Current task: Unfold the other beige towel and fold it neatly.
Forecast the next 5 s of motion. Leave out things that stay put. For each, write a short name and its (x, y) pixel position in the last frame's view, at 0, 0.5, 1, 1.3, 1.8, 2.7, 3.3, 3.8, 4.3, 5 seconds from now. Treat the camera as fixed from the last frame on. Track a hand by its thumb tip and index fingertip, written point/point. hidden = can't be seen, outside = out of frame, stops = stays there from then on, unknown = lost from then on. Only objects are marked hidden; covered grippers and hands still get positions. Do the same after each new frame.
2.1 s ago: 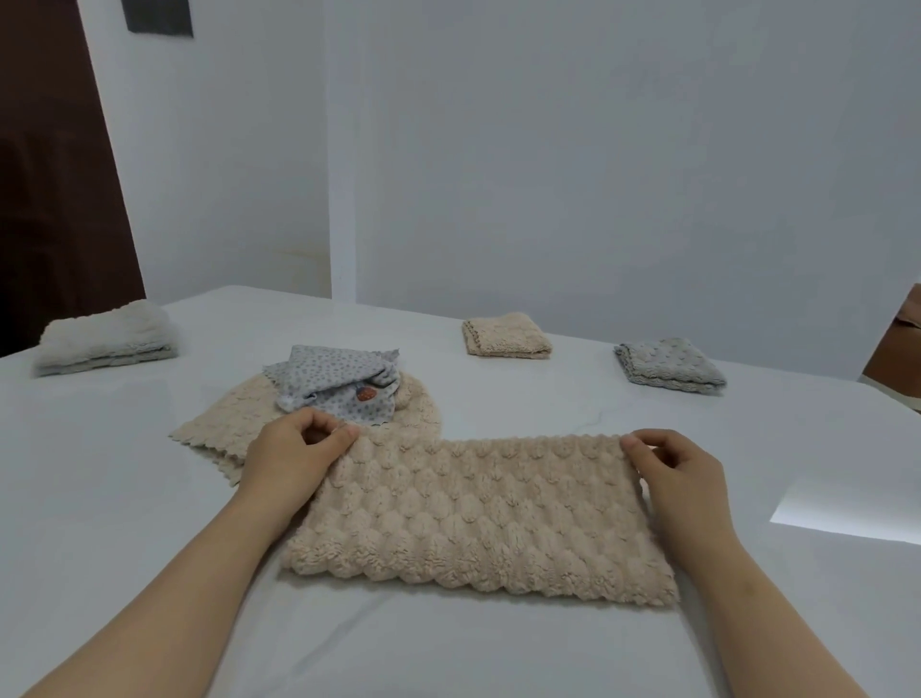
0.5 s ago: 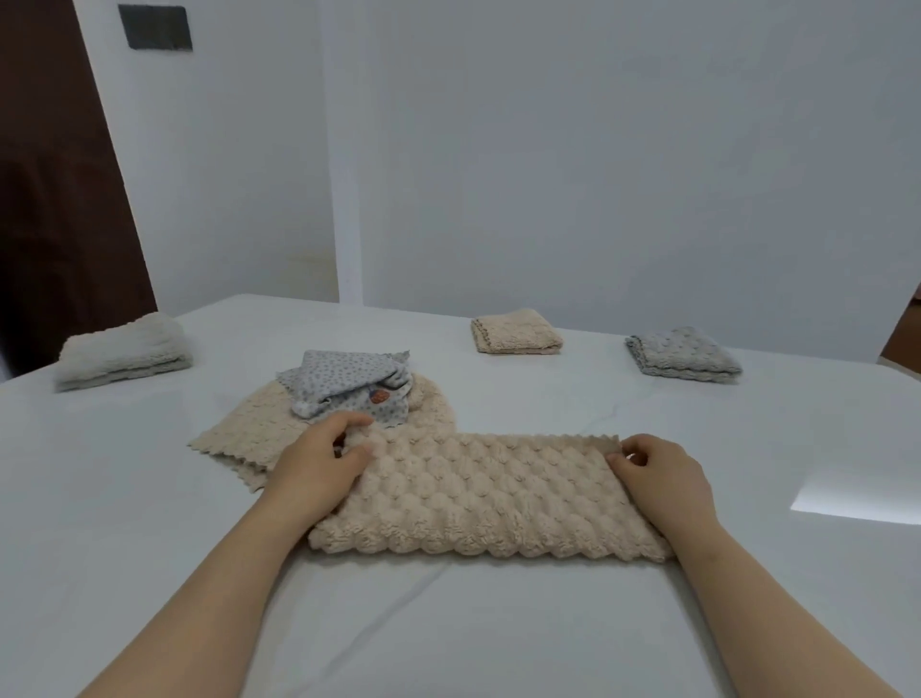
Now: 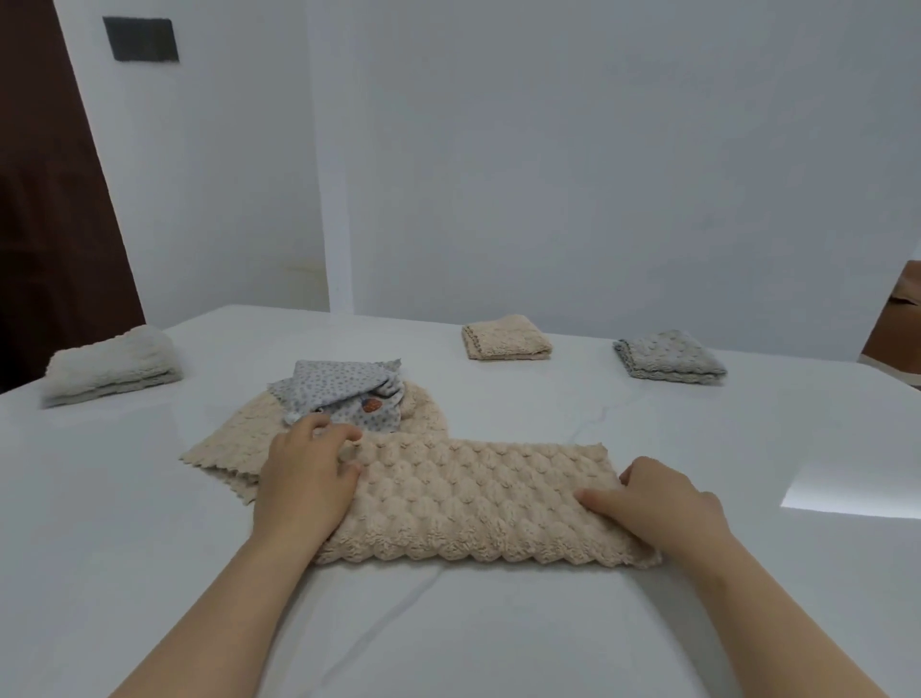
beige bubble-textured towel: (475, 499) (488, 496) (520, 490) (524, 491) (557, 499) (479, 494) (489, 507) (493, 504) (482, 502) (502, 515)
left hand: (349, 457)/(356, 430) (517, 522)/(509, 472) (558, 508)/(539, 455) (540, 510)/(523, 461) (514, 500)/(511, 458) (450, 444)/(468, 430) (473, 444)/(469, 406) (469, 479)/(462, 441) (425, 469)/(393, 444) (479, 512)/(427, 460)
right hand: (576, 484)/(622, 501) (603, 481)/(628, 502) (645, 471)/(660, 455) (624, 463)/(628, 464) (678, 459)/(681, 454) (480, 485)/(487, 473) (512, 475)/(500, 443) (507, 496)/(505, 456) (543, 484)/(563, 452) (544, 534)/(568, 526)

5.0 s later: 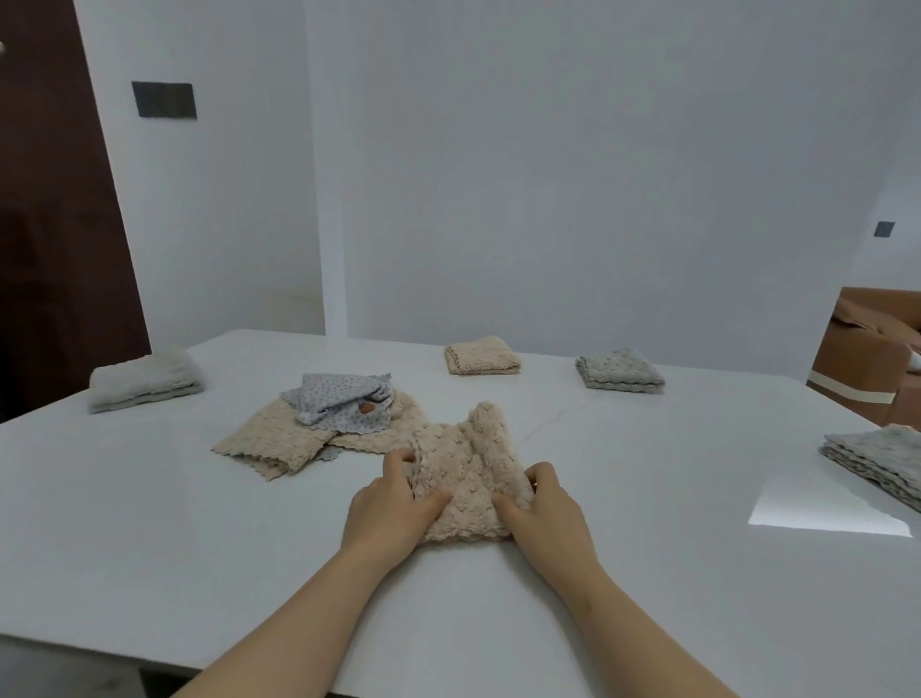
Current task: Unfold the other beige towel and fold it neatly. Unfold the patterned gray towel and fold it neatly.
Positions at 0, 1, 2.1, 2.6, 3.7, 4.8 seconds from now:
beige bubble-textured towel: (465, 478) (371, 339) (341, 351) stops
left hand: (448, 477)/(410, 443) (348, 339)/(340, 323) (317, 346)/(319, 343) (333, 357)/(331, 348) (308, 372)/(313, 375) (333, 439)/(318, 403)
right hand: (495, 491)/(515, 487) (389, 340)/(401, 336) (360, 345)/(369, 343) (356, 352)/(356, 347) (329, 379)/(330, 377) (377, 416)/(372, 424)

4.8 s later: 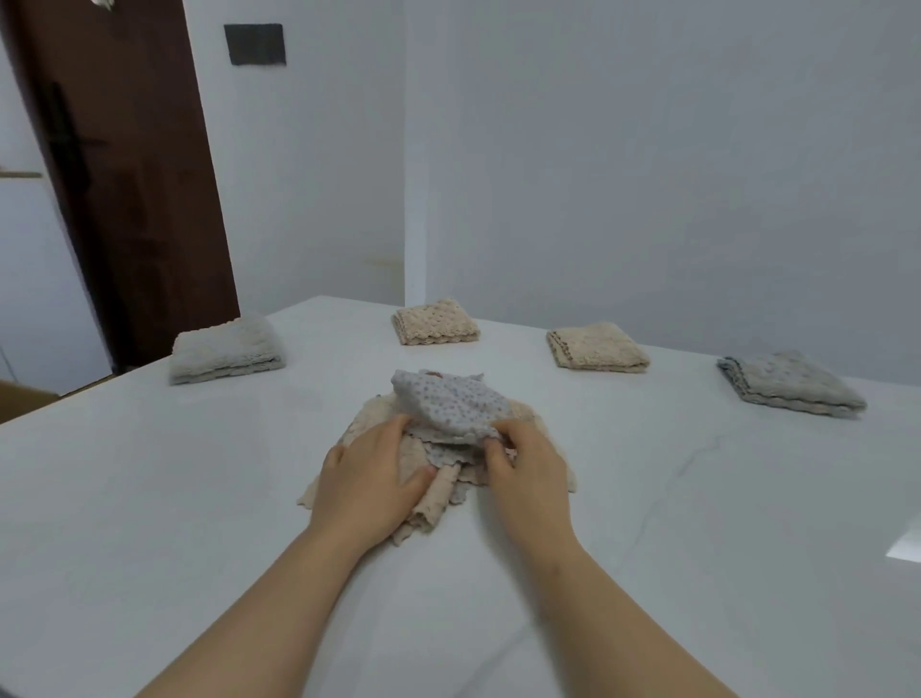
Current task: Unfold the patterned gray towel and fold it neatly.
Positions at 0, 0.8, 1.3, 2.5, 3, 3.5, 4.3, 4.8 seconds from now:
gray dotted towel: (453, 410) (535, 453) (559, 499) (574, 510) (554, 519) (556, 518) (572, 567) (582, 568)
left hand: (433, 454)/(414, 402) (596, 481)/(602, 484) (540, 426)/(543, 458) (547, 481)/(547, 469) (547, 484)/(518, 428) (558, 488)/(538, 495) (569, 497)/(558, 468) (594, 532)/(572, 474)
right hand: (492, 431)/(483, 440) (658, 473)/(649, 488) (627, 462)/(668, 450) (665, 478)/(659, 472) (618, 542)/(613, 520) (609, 519)/(625, 534) (644, 506)/(641, 491) (639, 518)/(634, 490)

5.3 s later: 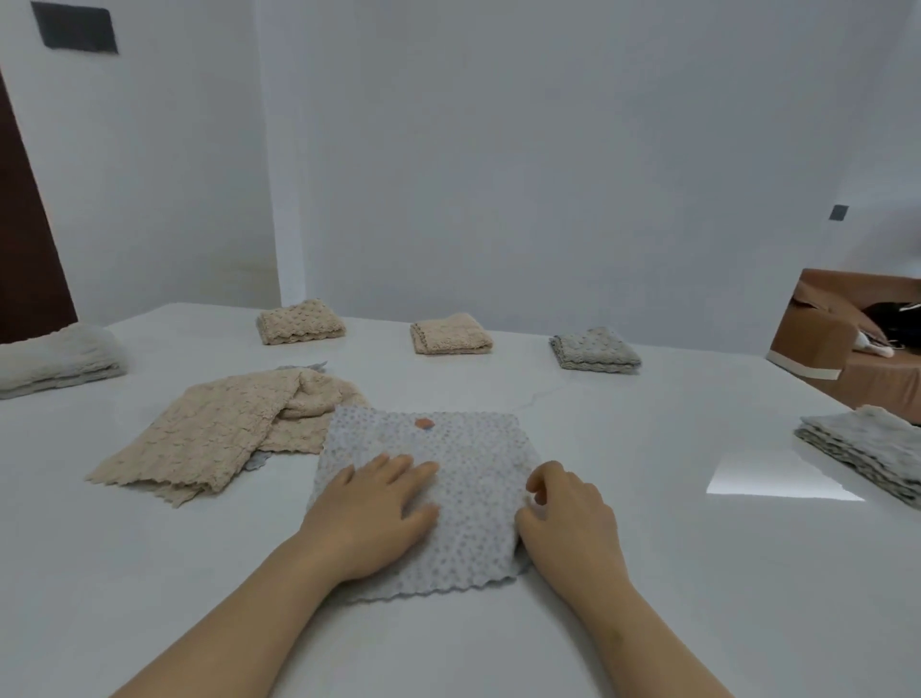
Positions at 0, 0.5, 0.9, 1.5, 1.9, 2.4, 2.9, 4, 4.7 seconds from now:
gray dotted towel: (439, 496) (443, 502) (428, 505) (414, 518) (417, 519) (412, 542) (404, 557) (382, 530) (383, 535)
left hand: (435, 498)/(439, 452) (440, 520)/(437, 470) (446, 546)/(432, 484) (365, 640)/(380, 560) (322, 572)/(354, 538) (323, 633)/(358, 583) (288, 558)/(274, 593) (262, 495)/(268, 486) (284, 485)/(268, 489)
right hand: (533, 502)/(526, 487) (583, 541)/(573, 529) (507, 550)/(519, 491) (503, 594)/(501, 598) (528, 573)/(533, 594) (532, 596)/(524, 593) (542, 568)/(537, 597) (480, 468)/(476, 477) (472, 470)/(468, 464)

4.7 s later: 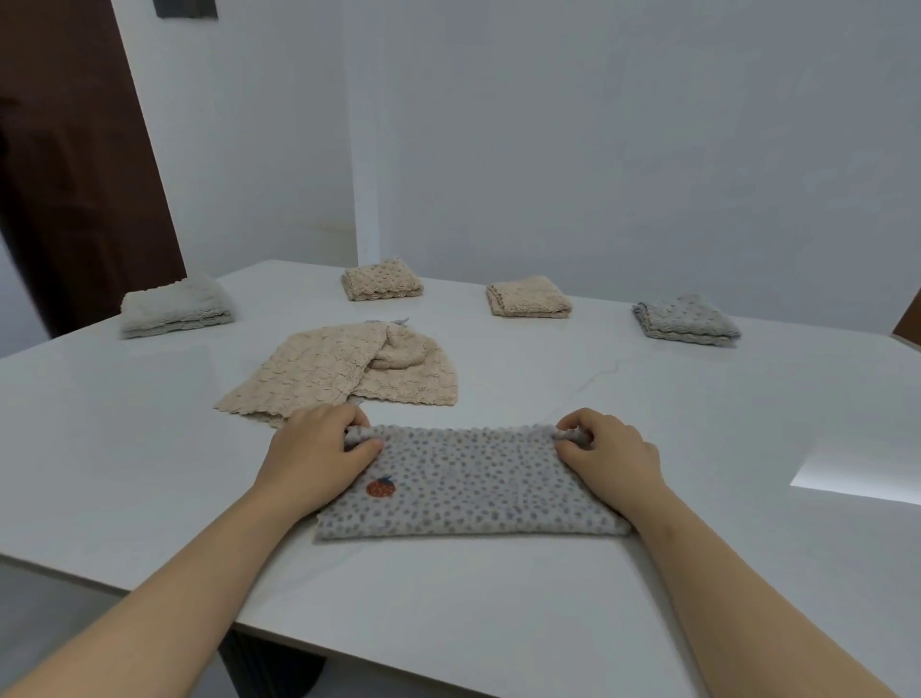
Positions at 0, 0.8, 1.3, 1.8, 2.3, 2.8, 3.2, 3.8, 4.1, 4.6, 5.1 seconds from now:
gray dotted towel: (469, 482) (463, 475) (452, 478) (454, 481) (452, 473) (451, 467) (432, 469) (454, 468) (463, 465) (480, 465) (464, 471)
left hand: (381, 427)/(366, 429) (367, 403)/(364, 421) (357, 402)/(352, 419) (363, 412)/(356, 420) (355, 407)/(349, 409) (326, 419)/(359, 428) (399, 432)/(404, 401) (445, 473)/(443, 450) (501, 476)/(485, 427) (487, 473)/(479, 409) (425, 458)/(424, 413)
right hand: (557, 430)/(553, 424) (559, 422)/(566, 417) (555, 422)/(559, 412) (557, 426)/(556, 414) (563, 408)/(555, 390) (566, 407)/(567, 383) (467, 461)/(476, 408) (520, 456)/(571, 450) (543, 449)/(593, 454) (587, 446)/(608, 462) (578, 421)/(573, 424)

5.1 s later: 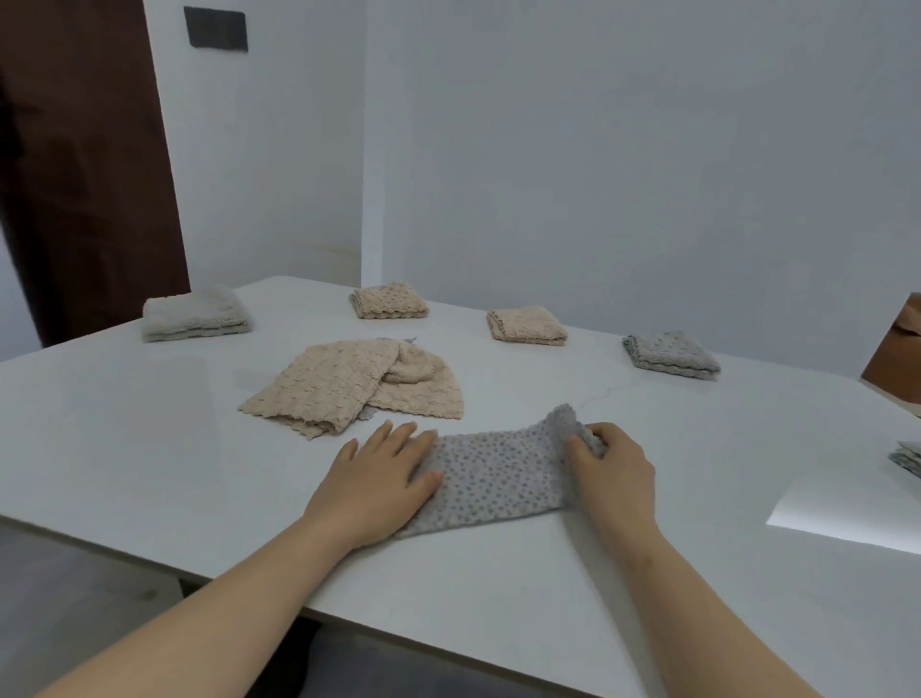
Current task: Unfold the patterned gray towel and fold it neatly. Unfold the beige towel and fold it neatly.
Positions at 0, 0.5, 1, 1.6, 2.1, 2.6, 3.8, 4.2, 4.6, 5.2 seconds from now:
gray dotted towel: (475, 475) (425, 484) (425, 481) (433, 481) (516, 520) (684, 587) (817, 630) (817, 630) hidden hidden
beige basket-weave towel: (354, 383) (354, 383) (354, 383) (354, 383) (354, 383) (354, 383) (354, 383) (354, 383) (354, 383) (361, 348)
left hand: (438, 463)/(436, 423) (352, 422)/(374, 407) (383, 422)/(386, 415) (419, 492)/(407, 437) (532, 535)/(506, 491) (736, 589)/(724, 557) (530, 490)/(518, 503) (407, 423)/(409, 429) (377, 391)/(381, 381) (406, 373)/(402, 365)
right hand: (577, 435)/(572, 438) (423, 433)/(419, 442) (434, 447)/(432, 426) (476, 467)/(480, 445) (598, 521)/(593, 498) (846, 607)/(824, 589) (595, 505)/(580, 494) (495, 437)/(485, 431) (437, 400)/(430, 376) (432, 362)/(432, 366)

